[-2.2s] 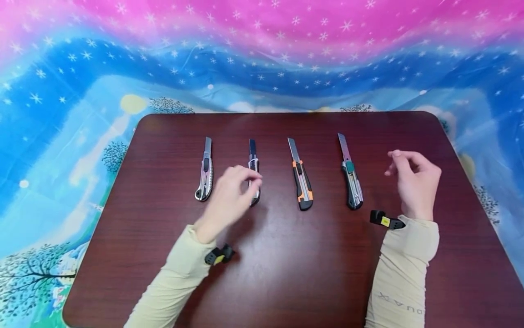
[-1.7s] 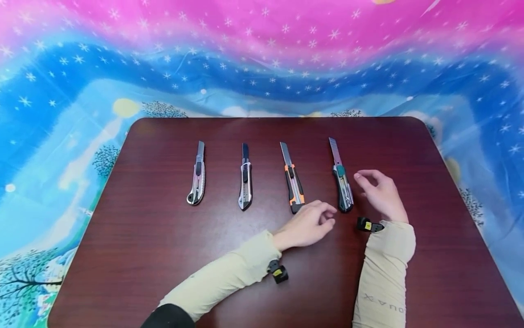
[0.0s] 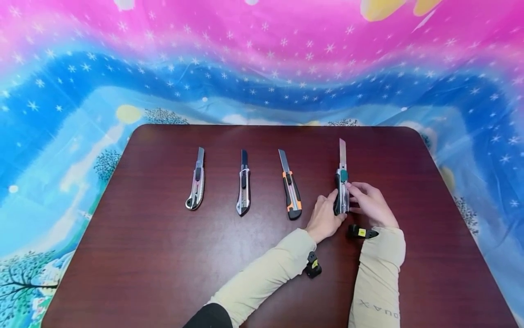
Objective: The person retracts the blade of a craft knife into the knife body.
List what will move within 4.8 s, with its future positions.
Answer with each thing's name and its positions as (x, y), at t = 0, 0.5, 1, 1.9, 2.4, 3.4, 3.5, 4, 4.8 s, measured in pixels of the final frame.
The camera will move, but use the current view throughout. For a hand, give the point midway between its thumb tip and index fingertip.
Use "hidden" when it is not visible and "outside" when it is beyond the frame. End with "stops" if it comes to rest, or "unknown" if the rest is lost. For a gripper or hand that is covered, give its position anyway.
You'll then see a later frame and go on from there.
green and black craft knife: (342, 181) (336, 174) (310, 179) (277, 187) stops
left hand: (345, 202) (338, 197) (311, 209) (278, 210) stops
right hand: (352, 184) (349, 177) (316, 178) (278, 179) (277, 181) (273, 181) stops

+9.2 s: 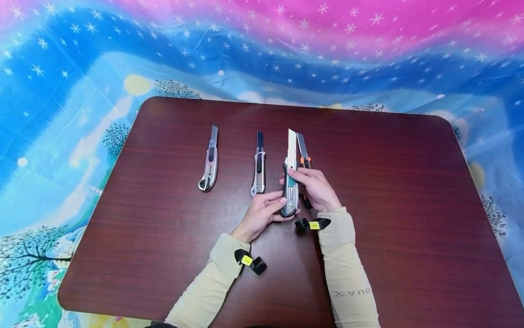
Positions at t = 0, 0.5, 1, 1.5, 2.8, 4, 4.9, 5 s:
green and black craft knife: (291, 178) (291, 178) (291, 177) (290, 177) (289, 176) (287, 176) (298, 170) (298, 170)
left hand: (293, 197) (293, 197) (293, 197) (292, 196) (291, 195) (289, 192) (301, 186) (301, 185)
right hand: (288, 174) (288, 174) (288, 173) (288, 173) (286, 174) (284, 172) (296, 162) (295, 163)

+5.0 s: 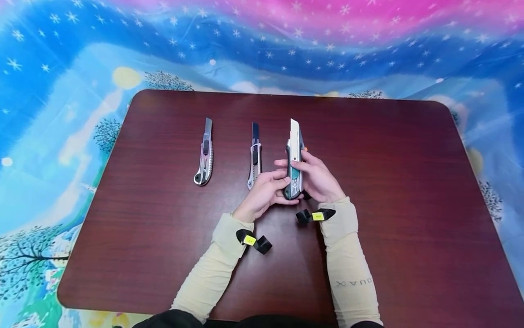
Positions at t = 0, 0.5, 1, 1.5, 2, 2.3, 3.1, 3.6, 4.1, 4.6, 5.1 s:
green and black craft knife: (294, 162) (288, 162) (286, 162) (283, 158) (282, 160) (282, 160) (283, 159) (282, 159) stops
left hand: (297, 177) (291, 177) (289, 176) (285, 171) (284, 173) (283, 172) (283, 172) (282, 172) (282, 171) (281, 171) (280, 167)
right hand: (291, 155) (287, 155) (285, 155) (280, 161) stops

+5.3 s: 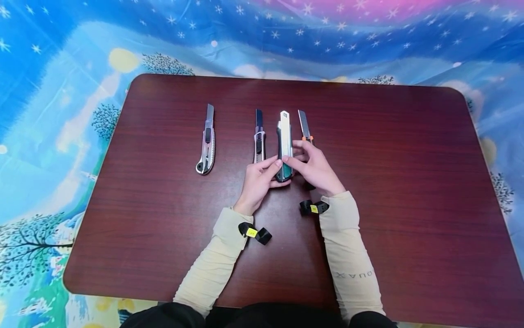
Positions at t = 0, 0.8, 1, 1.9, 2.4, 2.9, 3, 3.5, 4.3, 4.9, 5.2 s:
green and black craft knife: (284, 146) (299, 152) (303, 151) (364, 156) stops
orange and black craft knife: (308, 141) (308, 141) (308, 141) (308, 141) (316, 150) (315, 150) (315, 149) (316, 149) (318, 150) (312, 141) (309, 144)
left hand: (286, 158) (296, 167) (299, 170) (312, 176) (319, 168) (318, 172) (320, 173) (320, 175) (320, 174) (316, 166) (312, 170)
right hand: (288, 150) (298, 157) (301, 154) (368, 156) (369, 160) (367, 159) (367, 160) (365, 159) (330, 153) (322, 145) (316, 145)

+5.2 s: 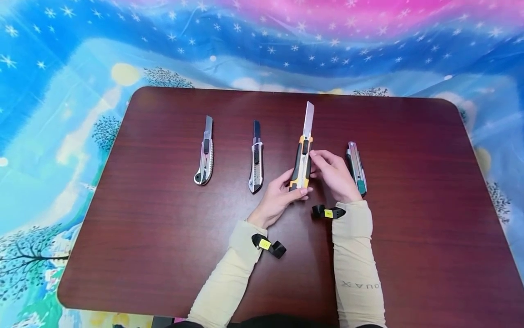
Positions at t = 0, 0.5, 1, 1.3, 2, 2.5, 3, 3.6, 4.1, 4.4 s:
left hand: (309, 179) (309, 187) (309, 194) stops

